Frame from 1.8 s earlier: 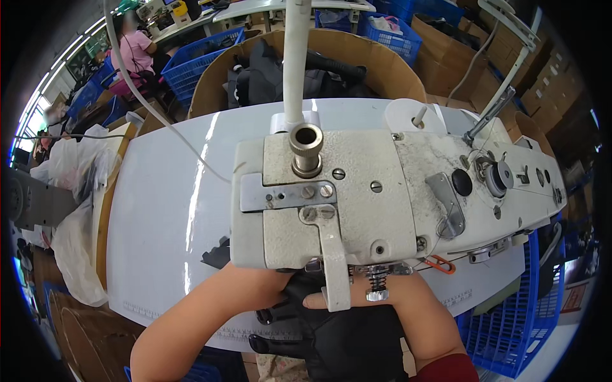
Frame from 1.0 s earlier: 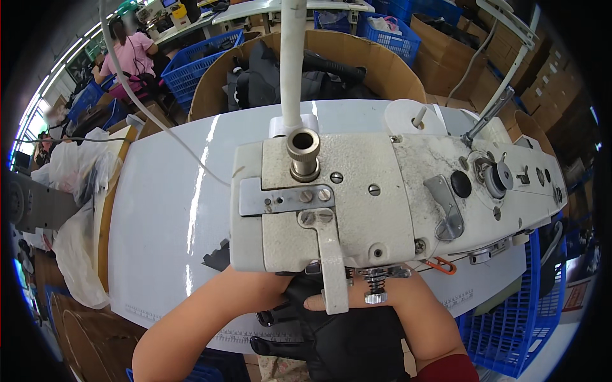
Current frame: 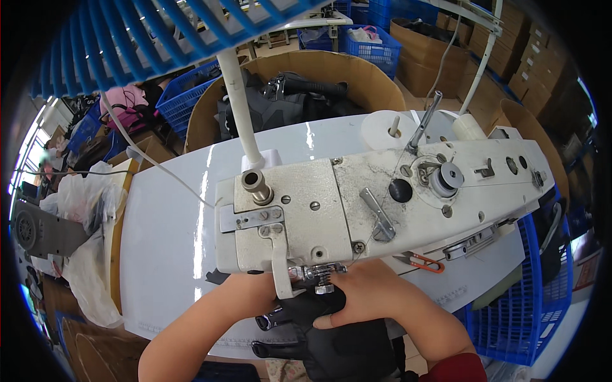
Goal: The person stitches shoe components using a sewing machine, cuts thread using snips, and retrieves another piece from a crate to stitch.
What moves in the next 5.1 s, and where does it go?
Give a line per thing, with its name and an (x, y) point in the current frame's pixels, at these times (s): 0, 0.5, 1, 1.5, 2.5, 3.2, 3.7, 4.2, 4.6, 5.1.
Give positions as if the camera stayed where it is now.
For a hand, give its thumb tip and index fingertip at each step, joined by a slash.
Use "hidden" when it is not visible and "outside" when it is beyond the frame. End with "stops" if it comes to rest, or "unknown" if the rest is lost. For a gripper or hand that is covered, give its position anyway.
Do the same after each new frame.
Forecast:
black boot upper with grey lining: (335, 336) (335, 336) (335, 334) (337, 327) (339, 324) (331, 319) (314, 341) (321, 360) (329, 378) outside
orange thread snips: (423, 262) (423, 262) (423, 262) (423, 262) (423, 262) (423, 262) (423, 262) (417, 245) (393, 309) (383, 350)
left hand: (279, 298)/(297, 277) (282, 294)/(299, 277) (281, 290)/(299, 275) (273, 286)/(293, 265) (278, 284)/(291, 265) (275, 290)/(291, 269) (267, 350)/(285, 333) unknown
right hand: (318, 326)/(342, 284) (316, 324)/(339, 283) (317, 321)/(335, 278) (319, 308)/(309, 264) (317, 302)/(309, 264) (319, 304)/(329, 267) (392, 308)/(395, 300) (416, 255)/(419, 246) (399, 310)/(393, 298) (377, 359)/(371, 339)

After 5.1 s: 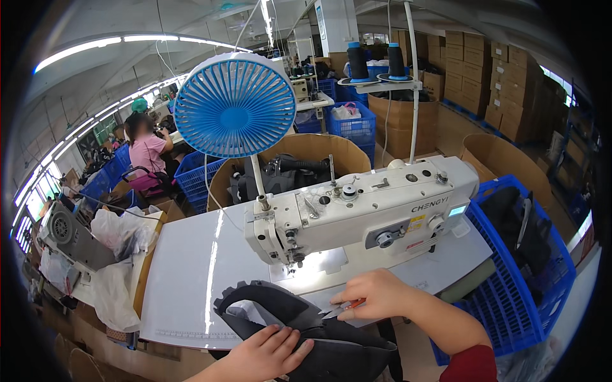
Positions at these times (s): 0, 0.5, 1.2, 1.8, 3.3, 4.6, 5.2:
black boot upper with grey lining: (311, 336) (306, 335) (164, 281) hidden hidden hidden hidden
orange thread snips: (342, 307) (341, 304) (369, 279) (369, 280) hidden hidden (382, 270)
black boot upper with grey lining: hidden hidden hidden hidden (531, 241) (339, 313) (265, 354)
left hand: (289, 359)/(309, 342) (287, 360)/(307, 342) (140, 305)/(129, 294) (227, 271)/(222, 262) (330, 340)/(338, 316) (310, 360)/(308, 333) outside/(260, 381)
right hand: (342, 318)/(335, 304) (338, 317)/(333, 304) (363, 285)/(369, 277) (364, 285)/(368, 276) (510, 250)/(526, 242) (439, 311)/(411, 299) (301, 323)/(287, 322)

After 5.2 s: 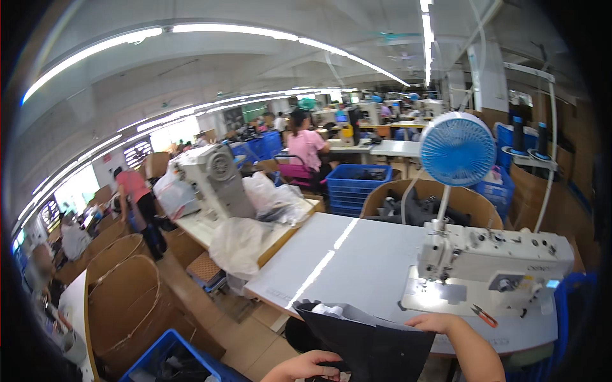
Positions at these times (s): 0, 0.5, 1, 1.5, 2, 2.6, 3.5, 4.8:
black boot upper with grey lining: (368, 346) (353, 345) (406, 327) (402, 339) (419, 360) (451, 375) (443, 374) hidden
left hand: (339, 371)/(347, 366) (334, 376)/(344, 363) (368, 378)/(361, 339) (378, 362)/(353, 353) outside (400, 372)/(411, 369) (420, 344)/(420, 345) (407, 294)/(410, 285)
right hand: (412, 333)/(398, 329) (369, 350)/(374, 327) (396, 318)/(391, 317) (392, 331)/(388, 324) (423, 371)/(419, 362) (433, 381)/(430, 371) outside/(421, 376) (418, 381)/(417, 378)

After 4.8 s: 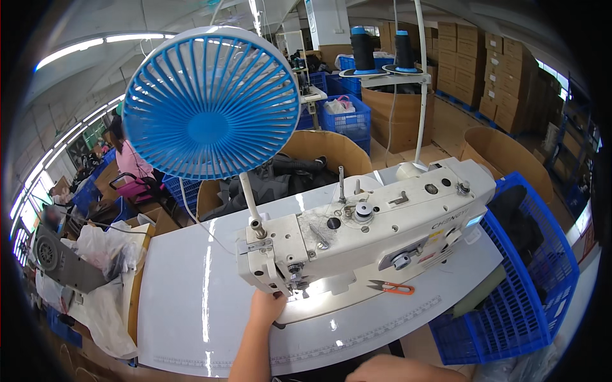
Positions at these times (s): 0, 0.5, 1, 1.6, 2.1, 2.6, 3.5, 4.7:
left hand: (283, 294)/(281, 282) (290, 293)/(286, 289) (294, 295)/(289, 293) (293, 303)/(292, 301) (277, 286)/(275, 280) (272, 304)/(272, 296) outside outside
right hand: outside (247, 321)/(278, 280) (274, 316)/(277, 297) (306, 307)/(299, 300) (317, 331)/(308, 325) outside outside/(325, 369) outside/(323, 361)

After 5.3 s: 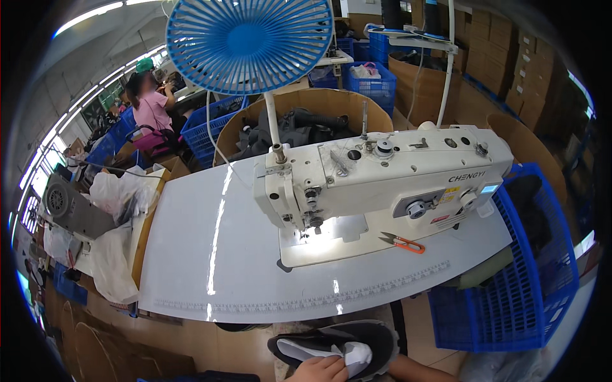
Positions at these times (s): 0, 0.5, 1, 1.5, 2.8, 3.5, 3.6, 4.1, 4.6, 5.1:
black boot upper with grey lining: (339, 351) (370, 348) (388, 335) (390, 335) (390, 350) (292, 299) (297, 297) (299, 302) stops
left hand: (344, 381)/(343, 370) outside/(358, 368) (336, 353)/(353, 335) (306, 325)/(317, 328) (272, 363)/(277, 344) (255, 315)/(253, 298) (260, 306)/(256, 290) (263, 303)/(257, 285) (269, 300)/(261, 286) (269, 297)/(258, 286)
right hand: (357, 365)/(349, 338) (391, 316)/(379, 307) (392, 299)/(386, 291) (390, 311)/(388, 300) (319, 310)/(314, 290) (430, 283)/(435, 267) (403, 301)/(396, 289) (319, 298)/(298, 275) (324, 299)/(304, 278) (325, 299)/(307, 280)

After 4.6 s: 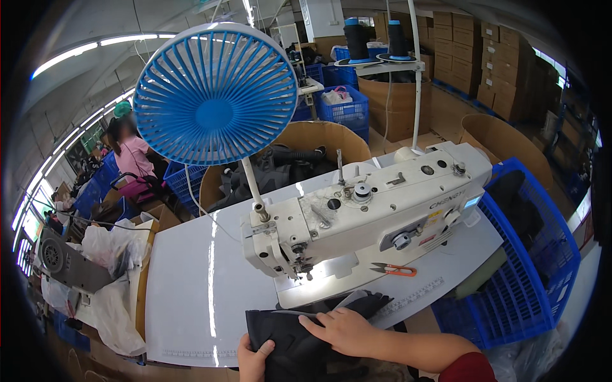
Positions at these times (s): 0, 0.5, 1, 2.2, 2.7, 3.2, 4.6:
black boot upper with grey lining: (304, 340) (305, 342) (303, 342) (312, 336) (310, 335) (310, 333) (311, 327)
left hand: (274, 341)/(264, 328) (273, 339)/(261, 329) (272, 340)/(259, 331) (309, 358)/(304, 311) (310, 358)/(303, 320) (319, 357)/(304, 317) (319, 352)/(302, 312)
right hand: (326, 334)/(304, 318) (327, 333)/(307, 318) (325, 327)/(302, 312) (327, 334)/(310, 319) (332, 337)/(319, 325) (326, 338)/(311, 317) (328, 325)/(322, 316)

